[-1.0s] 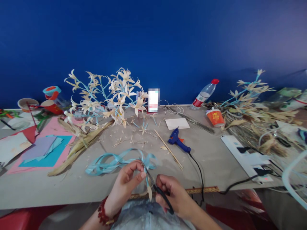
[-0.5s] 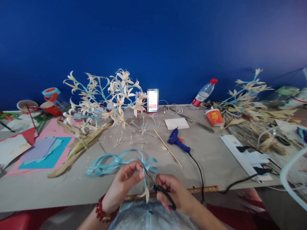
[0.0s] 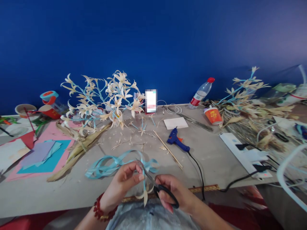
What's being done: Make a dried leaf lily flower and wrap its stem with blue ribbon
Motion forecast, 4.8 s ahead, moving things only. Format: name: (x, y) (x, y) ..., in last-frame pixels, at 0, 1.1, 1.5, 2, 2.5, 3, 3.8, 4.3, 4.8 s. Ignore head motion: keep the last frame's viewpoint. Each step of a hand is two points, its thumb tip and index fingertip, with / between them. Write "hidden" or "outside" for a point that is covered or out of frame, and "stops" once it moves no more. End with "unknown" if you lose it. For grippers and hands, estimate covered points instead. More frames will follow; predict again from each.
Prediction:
small dried leaf lily with blue stem: (145, 190) (144, 190) (144, 190) (128, 172) (106, 157) (136, 182) (145, 190) (152, 190) (150, 194)
long light blue ribbon: (114, 166) (114, 165) (114, 165) (107, 165) (88, 162) (81, 166) stops
black-handled scissors: (156, 186) (156, 182) (155, 182) (156, 171) (172, 171) (158, 163) (157, 169) stops
left hand: (145, 174)/(141, 176) (144, 173)/(141, 174) (144, 173)/(142, 173) (127, 161)/(127, 165) (105, 153)/(104, 152) (137, 167)/(136, 168) (147, 175)/(145, 175) (158, 177)/(157, 175) (156, 180)/(153, 179)
right hand: (161, 194)/(161, 193) (156, 188)/(159, 188) (158, 189)/(156, 189) (151, 179)/(160, 174) (170, 178)/(178, 178) (165, 172)/(167, 166) (166, 156)/(165, 154) (156, 173)/(155, 170) (154, 179)/(155, 176)

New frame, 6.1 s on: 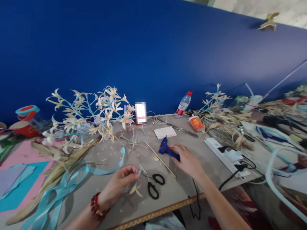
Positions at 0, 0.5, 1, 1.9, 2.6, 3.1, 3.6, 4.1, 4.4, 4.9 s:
blue hot glue gun: (166, 148) (174, 140) (170, 173) (163, 181) (163, 180) (163, 179) (163, 178) (163, 178) (168, 158) (168, 144)
right hand: (174, 156)/(172, 148) (176, 146)/(175, 145) (165, 180)/(164, 181) (163, 187)/(162, 175) (162, 186)/(160, 183) (163, 184)/(161, 175) (161, 184)/(160, 184) (163, 183)/(160, 176) (167, 163)/(168, 156) (171, 149)/(173, 144)

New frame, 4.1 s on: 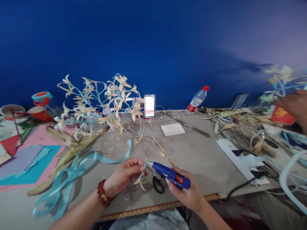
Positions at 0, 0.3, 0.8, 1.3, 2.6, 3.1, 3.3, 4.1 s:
small dried leaf lily with blue stem: (141, 178) (141, 178) (140, 179) (140, 190) (137, 186) (138, 184) (137, 179) (127, 162)
blue hot glue gun: (171, 175) (177, 155) (177, 141) (181, 145) stops
thin wooden stick: (165, 153) (165, 153) (165, 153) (165, 153) (175, 140) (160, 151) (165, 152) (213, 139)
left hand: (146, 167)/(144, 168) (147, 169)/(145, 170) (146, 169)/(144, 169) (148, 180)/(148, 181) (143, 173)/(140, 178) (145, 173)/(144, 176) (143, 165)/(140, 171) (129, 153)/(129, 159)
right hand: (170, 180)/(168, 172) (175, 160)/(176, 153) (179, 146)/(182, 142) (158, 170)/(151, 161) (175, 144)/(174, 145) (163, 153)/(158, 154) (169, 153)/(170, 159) (213, 143)/(212, 141)

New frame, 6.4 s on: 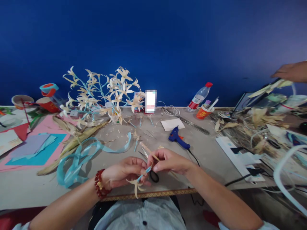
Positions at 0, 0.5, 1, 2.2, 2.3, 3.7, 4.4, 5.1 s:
thin wooden stick: (154, 155) (155, 157) (156, 159) (157, 159) (157, 159) (157, 159) (158, 158) (161, 156)
left hand: (148, 172)/(148, 174) (147, 172)/(149, 174) (148, 170)/(148, 171) (148, 169)/(147, 170) (148, 169)/(147, 170) (148, 170)/(148, 170) (149, 167)/(148, 167) (148, 166)/(147, 168)
right hand: (154, 171)/(150, 168) (150, 171)/(151, 168) (148, 169)/(150, 166) (149, 168)/(151, 165) (149, 168)/(151, 165) (149, 169)/(151, 166) (149, 168)/(151, 164) (151, 162)/(150, 160)

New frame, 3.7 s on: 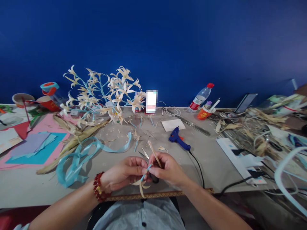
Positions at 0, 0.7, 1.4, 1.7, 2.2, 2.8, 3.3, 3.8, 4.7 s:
small dried leaf lily with blue stem: (141, 180) (142, 178) (142, 178) (143, 178) (142, 177) (141, 177) (141, 177) (143, 179) (147, 167)
thin wooden stick: (157, 160) (158, 158) (161, 156) (163, 160) (161, 160) (161, 162) (159, 160) (158, 159) (150, 158)
right hand: (149, 170)/(151, 166) (149, 169)/(151, 164) (152, 163)/(150, 161) (153, 165)/(153, 160) (151, 168)/(154, 161) (151, 170)/(155, 157) (150, 168)/(152, 157) (151, 170)/(151, 158) (151, 168)/(147, 156)

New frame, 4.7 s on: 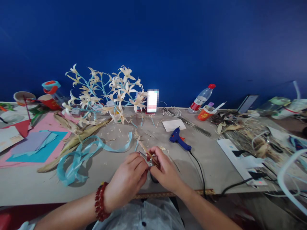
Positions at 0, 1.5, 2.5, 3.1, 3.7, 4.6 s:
small dried leaf lily with blue stem: (148, 167) (137, 181) (136, 172) (132, 160) (135, 162) (123, 154)
thin wooden stick: (152, 158) (178, 149) stops
left hand: (147, 171)/(151, 175) (146, 174)/(146, 173) (142, 173)/(144, 173) (136, 164)/(137, 166) (140, 169)/(139, 165) (130, 159)/(130, 159)
right hand: (152, 168)/(148, 156) (150, 176)/(144, 173) (147, 168)/(144, 173) (154, 161)/(153, 166) (146, 168)/(146, 172) (156, 171)/(159, 169)

